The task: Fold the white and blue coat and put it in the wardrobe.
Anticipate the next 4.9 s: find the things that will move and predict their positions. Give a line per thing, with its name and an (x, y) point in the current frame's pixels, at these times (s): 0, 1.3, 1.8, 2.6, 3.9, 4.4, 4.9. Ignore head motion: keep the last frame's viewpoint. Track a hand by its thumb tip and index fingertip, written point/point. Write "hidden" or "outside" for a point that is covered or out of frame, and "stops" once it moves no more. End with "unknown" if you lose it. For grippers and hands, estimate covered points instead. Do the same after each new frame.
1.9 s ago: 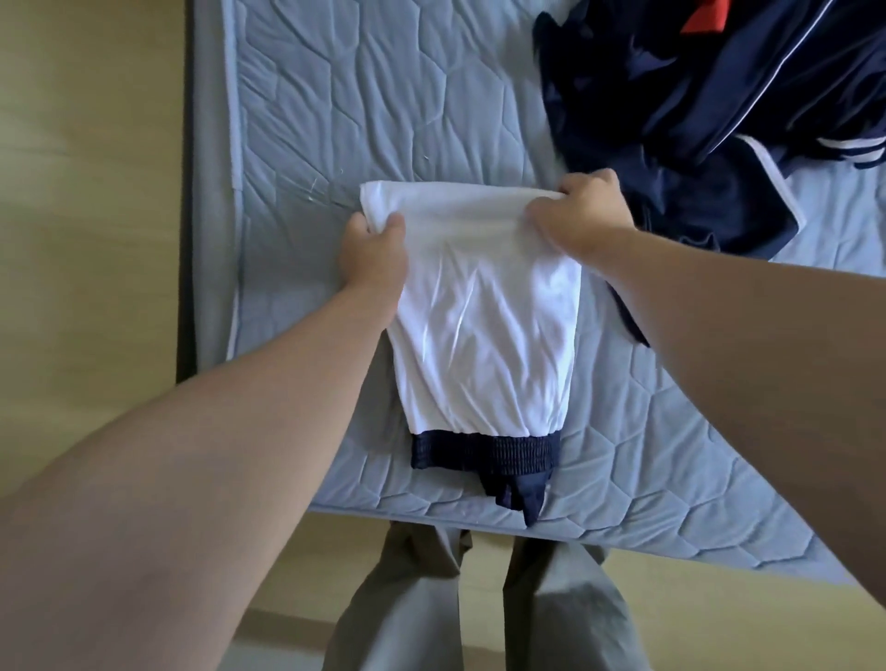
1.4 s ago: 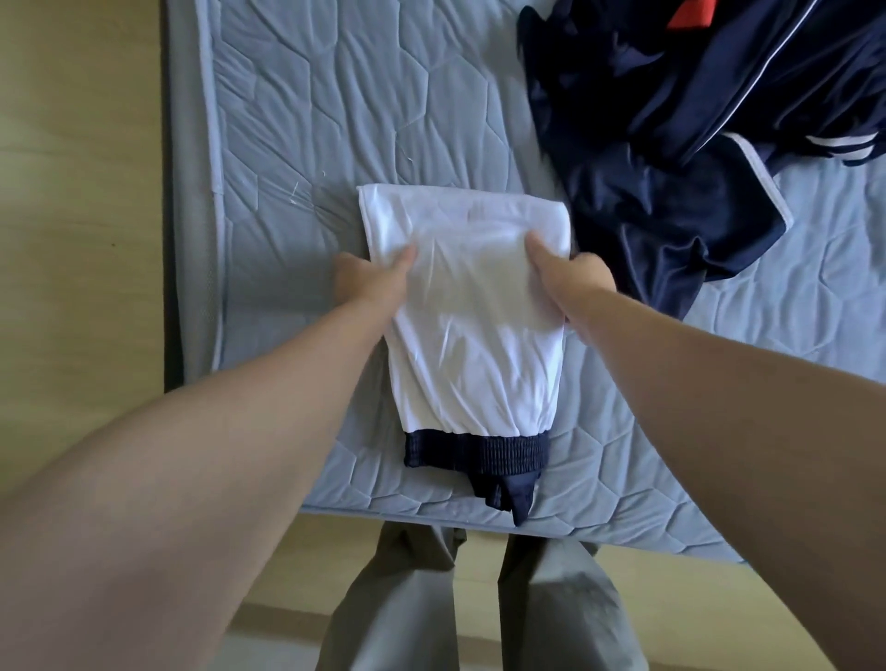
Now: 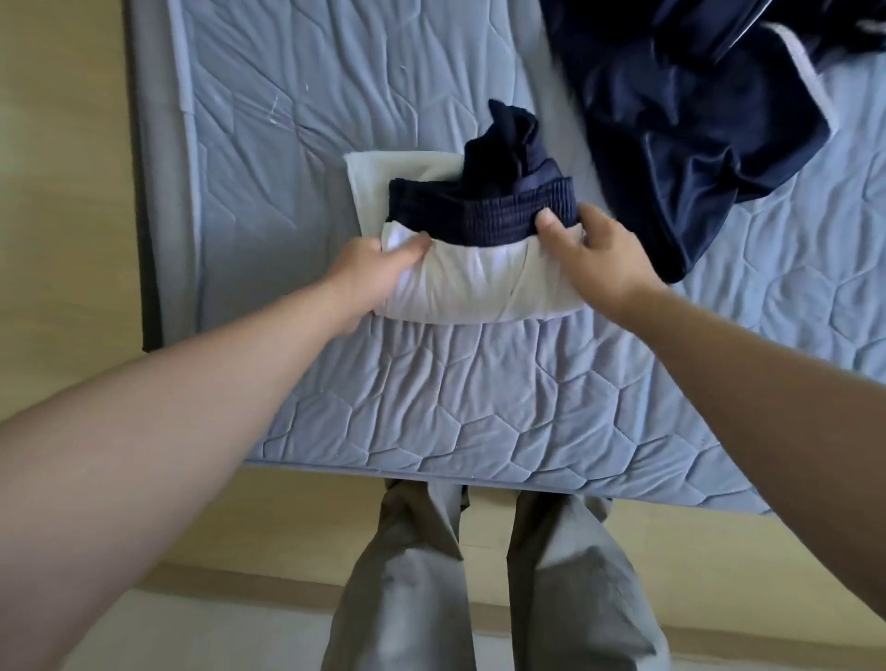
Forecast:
white and navy coat: (473, 235) (457, 310) hidden hidden hidden hidden hidden
left hand: (433, 235)/(424, 259) (399, 316)/(394, 268) unknown
right hand: (539, 213)/(551, 239) (517, 342)/(525, 269) unknown

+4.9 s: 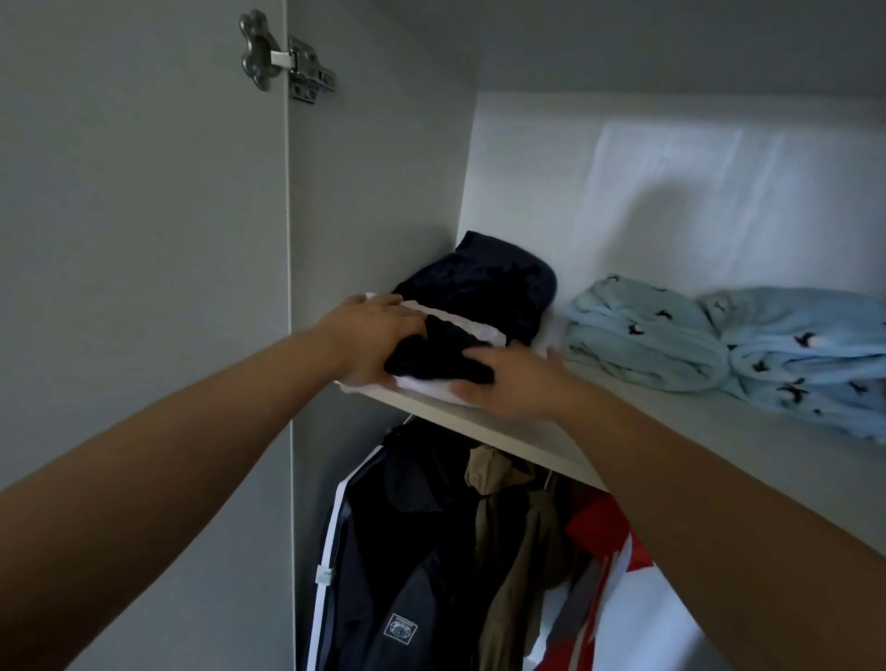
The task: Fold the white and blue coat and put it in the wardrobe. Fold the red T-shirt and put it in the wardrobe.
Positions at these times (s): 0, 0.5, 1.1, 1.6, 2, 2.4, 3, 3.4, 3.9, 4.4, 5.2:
white and navy coat: (435, 351) (405, 325) (449, 349) hidden hidden hidden hidden hidden hidden hidden hidden
left hand: (400, 378)/(424, 336) (361, 357)/(391, 312) (640, 418)/(616, 453) unknown
right hand: (452, 381)/(461, 349) (404, 358)/(411, 352) (701, 443)/(691, 486) unknown

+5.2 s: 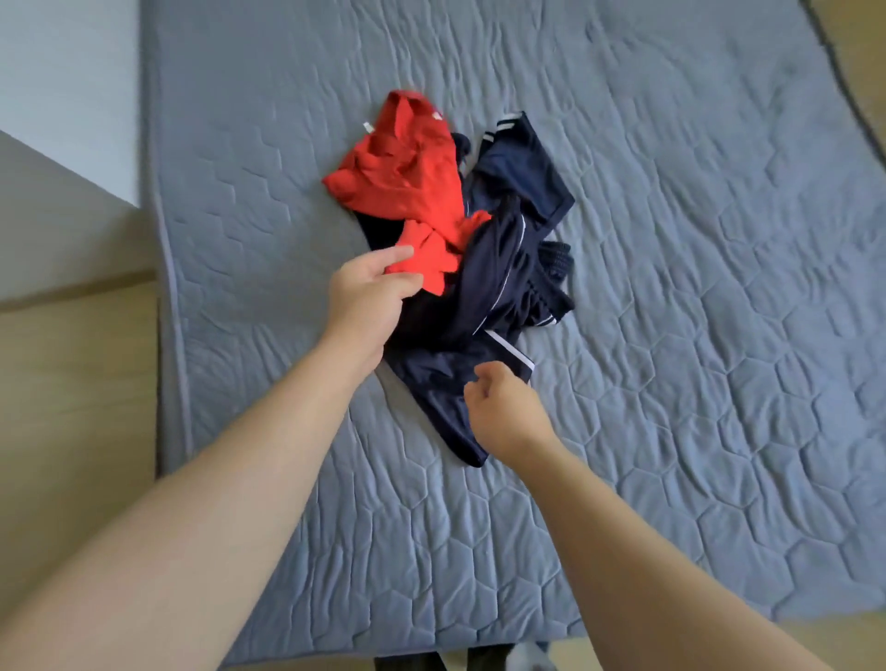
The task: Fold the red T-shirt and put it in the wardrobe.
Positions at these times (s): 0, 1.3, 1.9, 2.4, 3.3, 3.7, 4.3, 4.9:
red polo T-shirt: (408, 187) outside (48, 318) (67, 398) (67, 287) (24, 300) outside outside

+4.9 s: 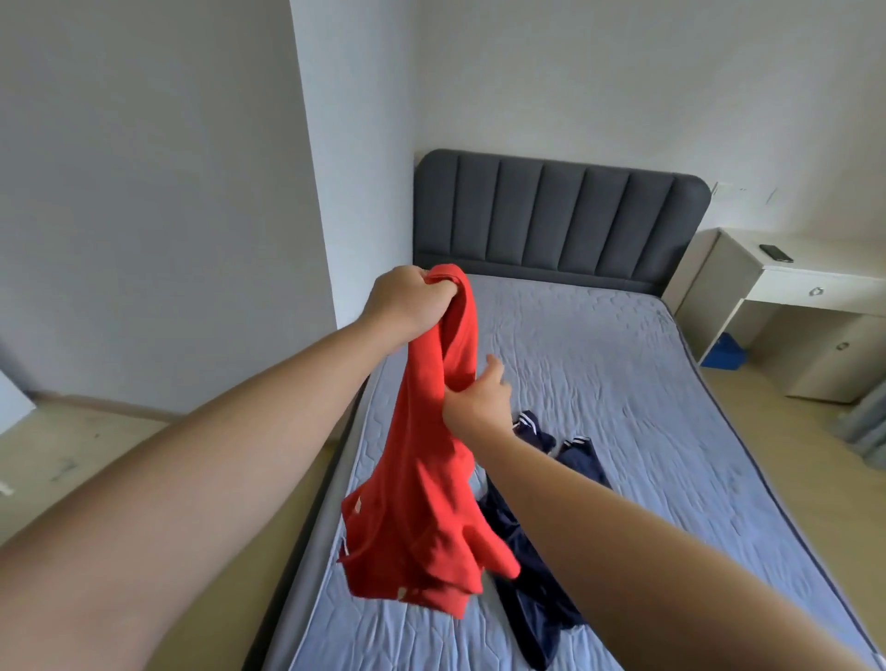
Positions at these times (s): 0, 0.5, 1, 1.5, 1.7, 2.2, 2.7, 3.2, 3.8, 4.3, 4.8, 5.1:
red polo T-shirt: (422, 463) (429, 408) (452, 433) (470, 485) (467, 492) (426, 390) (413, 466) (414, 567) (410, 620) (409, 626) (414, 607) (431, 602)
left hand: (441, 285)/(430, 306) (423, 301)/(428, 292) (388, 323)/(360, 326) (327, 460)/(321, 454) (330, 430)/(332, 422) (313, 327)/(330, 326) (297, 498)/(319, 487) outside/(317, 670) outside outside (401, 646)/(399, 647) (456, 539)/(458, 523)
right hand: (437, 375)/(488, 359) (479, 343)/(484, 344) (566, 396)/(559, 402) (528, 475)/(554, 469) (570, 445)/(561, 445) (545, 356)/(533, 346) (509, 496)/(493, 480) outside outside outside (476, 624)/(477, 610) (484, 551)/(486, 533)

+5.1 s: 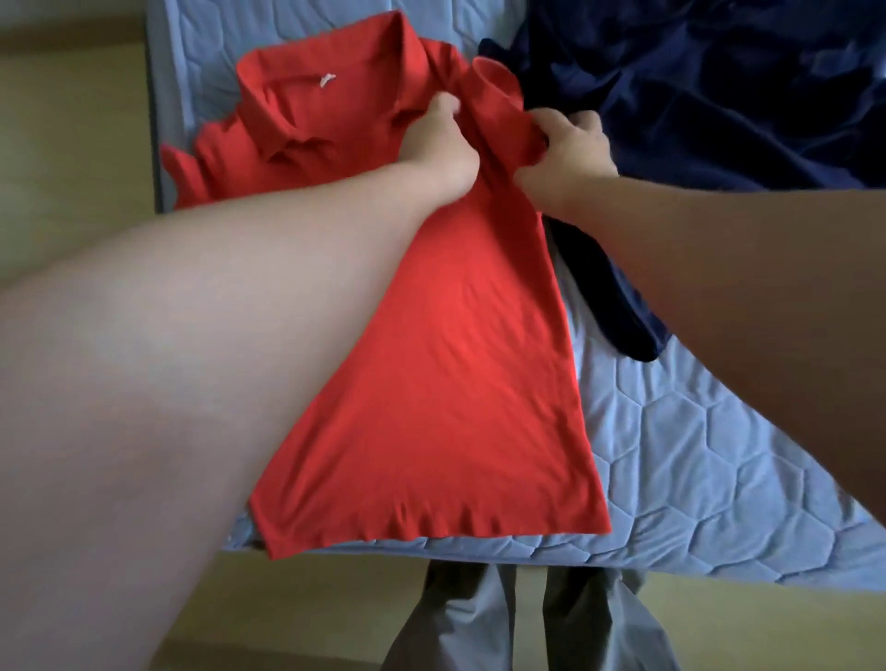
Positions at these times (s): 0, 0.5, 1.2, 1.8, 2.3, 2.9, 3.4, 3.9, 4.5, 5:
red polo T-shirt: (422, 284) (442, 284) (421, 290) (415, 292) (388, 297) (358, 320) (373, 304) (387, 297) stops
left hand: (452, 153)/(456, 114) (558, 10)/(509, 61) (459, 170)/(448, 166) (420, 218)/(397, 222) (291, 234)/(254, 248) (172, 231)/(154, 233) (287, 306)/(291, 285) (259, 153)/(241, 158) (238, 151)/(219, 149) unknown
right hand: (524, 168)/(529, 122) (537, 178)/(554, 173) (515, 269)/(499, 267) (534, 292)/(520, 269) (478, 287)/(475, 268) (322, 283)/(327, 248) (282, 221)/(329, 241) (323, 225)/(342, 239) (440, 99)/(466, 84) unknown

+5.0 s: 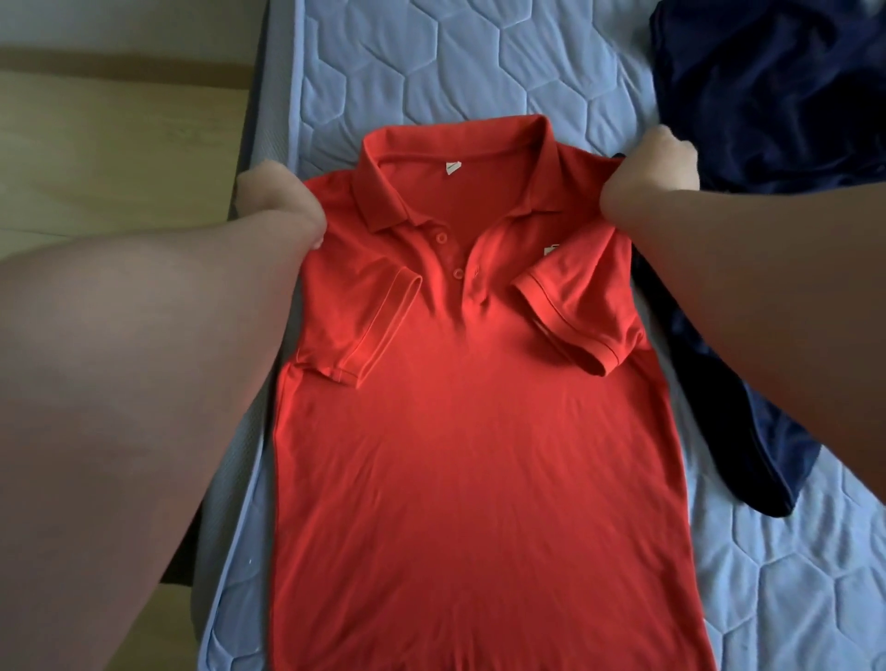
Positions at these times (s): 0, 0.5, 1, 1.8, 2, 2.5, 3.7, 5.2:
red polo T-shirt: (476, 394) (472, 387) (473, 441) (479, 539) (479, 539) (486, 554) (461, 455) (470, 464)

